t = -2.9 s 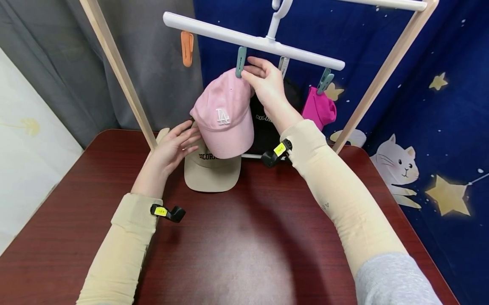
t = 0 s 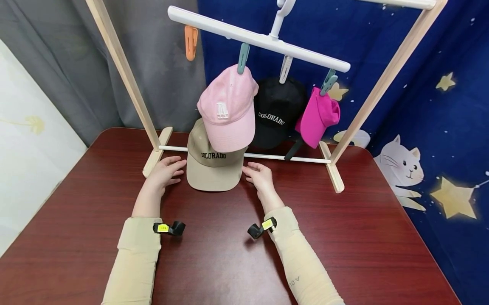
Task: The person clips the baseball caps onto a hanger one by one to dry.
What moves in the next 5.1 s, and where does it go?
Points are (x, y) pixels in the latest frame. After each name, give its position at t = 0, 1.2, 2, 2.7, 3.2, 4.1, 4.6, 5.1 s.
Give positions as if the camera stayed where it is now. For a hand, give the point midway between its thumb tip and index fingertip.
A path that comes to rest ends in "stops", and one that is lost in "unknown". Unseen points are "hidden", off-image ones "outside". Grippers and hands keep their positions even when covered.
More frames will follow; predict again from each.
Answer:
beige Colorado baseball cap: (214, 157) (206, 159) (194, 162) (181, 163) (178, 162) (170, 156) (169, 150) (169, 144)
left hand: (177, 158) (177, 166) (168, 176) (154, 178) (146, 176) (136, 169) (136, 162) (139, 156)
right hand: (240, 165) (228, 172) (218, 174) (207, 176) (202, 175) (197, 169) (197, 165) (200, 160)

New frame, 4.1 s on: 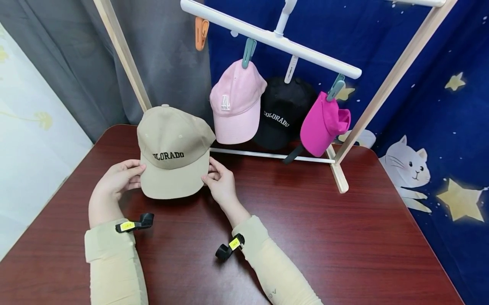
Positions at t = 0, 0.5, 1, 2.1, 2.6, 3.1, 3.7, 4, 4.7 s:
beige Colorado baseball cap: (174, 153) (173, 148) (173, 142) (176, 132) (174, 127) (174, 121) (166, 112) (166, 110) (162, 103)
left hand: (141, 166) (140, 159) (144, 153) (145, 146) (142, 143) (138, 136) (128, 128) (128, 126) (126, 122)
right hand: (201, 167) (201, 163) (204, 158) (208, 151) (207, 147) (207, 143) (201, 135) (201, 132) (200, 123)

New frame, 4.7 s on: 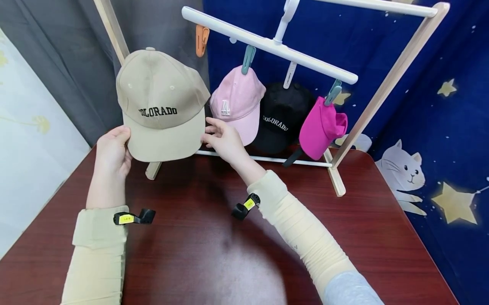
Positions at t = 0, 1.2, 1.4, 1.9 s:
right hand: (199, 126) (206, 69) (207, 59) (205, 50)

